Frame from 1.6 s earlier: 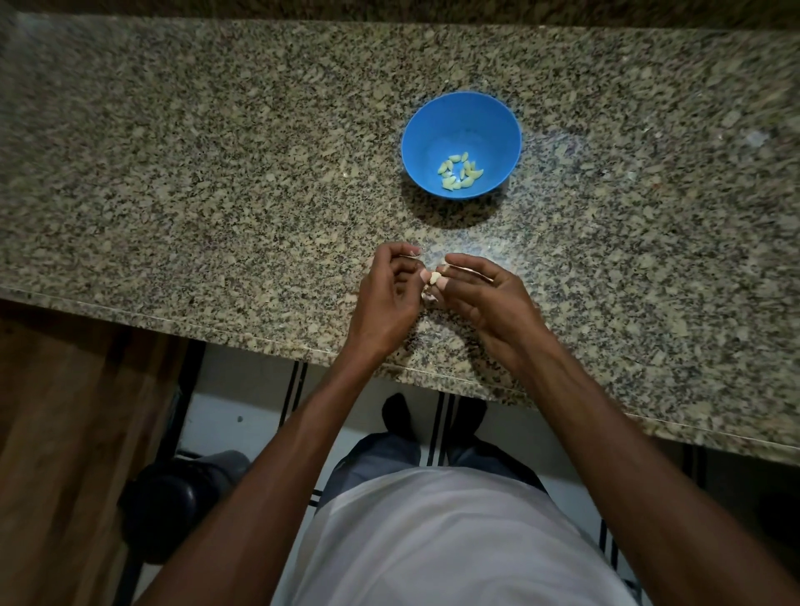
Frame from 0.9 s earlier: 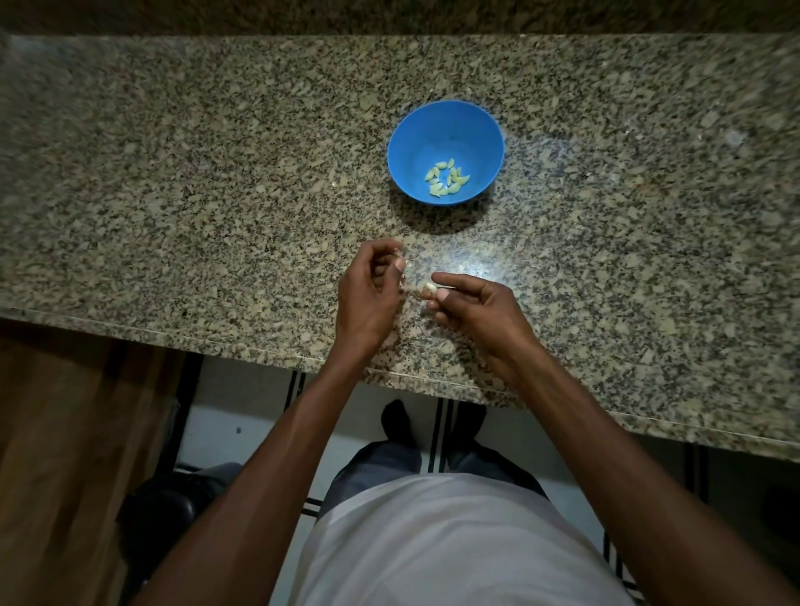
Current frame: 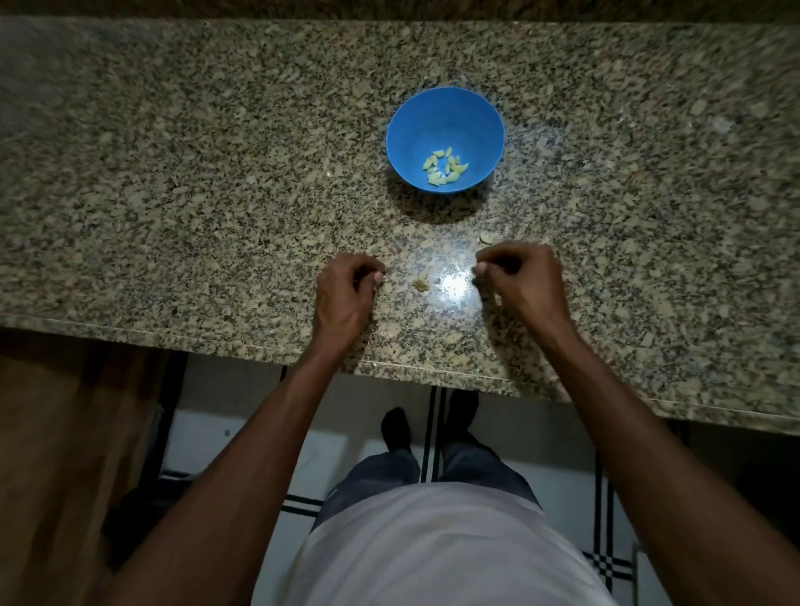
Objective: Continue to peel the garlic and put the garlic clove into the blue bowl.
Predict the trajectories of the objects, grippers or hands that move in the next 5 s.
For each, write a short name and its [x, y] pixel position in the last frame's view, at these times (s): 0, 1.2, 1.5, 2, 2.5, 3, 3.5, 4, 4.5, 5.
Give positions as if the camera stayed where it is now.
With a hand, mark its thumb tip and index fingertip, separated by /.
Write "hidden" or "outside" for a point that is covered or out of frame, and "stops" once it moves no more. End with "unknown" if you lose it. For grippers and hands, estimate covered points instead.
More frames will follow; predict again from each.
garlic skin scraps: [420, 284] [472, 305] [443, 302] [456, 311] [470, 320] [461, 319] [451, 321] [456, 327] [489, 325] [497, 324]
left hand: [376, 271]/[381, 267] [393, 320]/[399, 324] [389, 305]/[404, 297] [396, 313]/[401, 319] [377, 297]/[382, 298] [360, 282]/[357, 275] [358, 275]/[363, 266] [389, 338]/[404, 312] [428, 317]/[436, 319] [393, 325]/[401, 327]
right hand: [485, 266]/[482, 255] [482, 299]/[482, 287] [455, 315]/[448, 304] [460, 315]/[457, 318] [478, 307]/[472, 315] [469, 305]/[467, 310] [460, 309]/[458, 312] [464, 315]/[461, 320] [496, 313]/[493, 315] [506, 311]/[501, 315]

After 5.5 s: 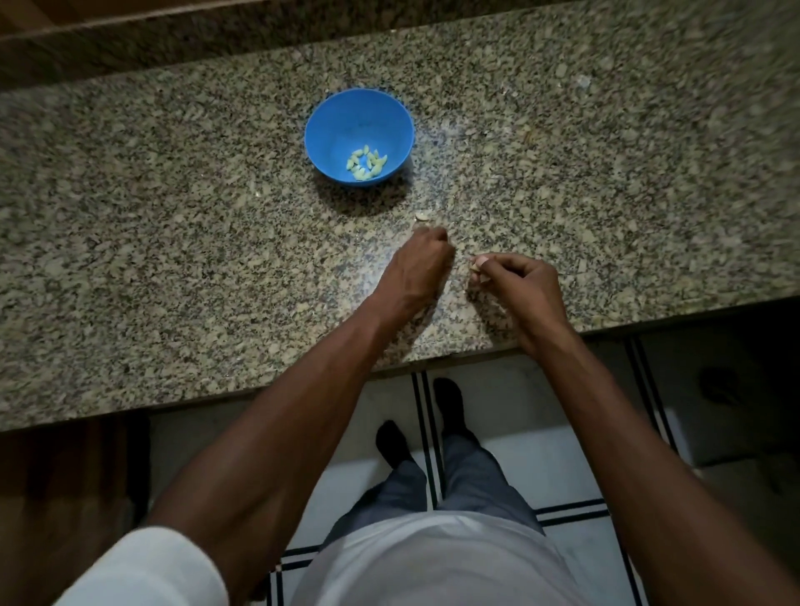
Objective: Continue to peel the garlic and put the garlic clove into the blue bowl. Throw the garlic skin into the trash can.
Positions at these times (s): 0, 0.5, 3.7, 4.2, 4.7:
garlic skin scraps: [476, 267] [413, 257] hidden hidden hidden
left hand: [440, 259]/[438, 269] [347, 285]/[353, 282] unknown
right hand: [479, 260]/[476, 266] [411, 247]/[411, 256] unknown

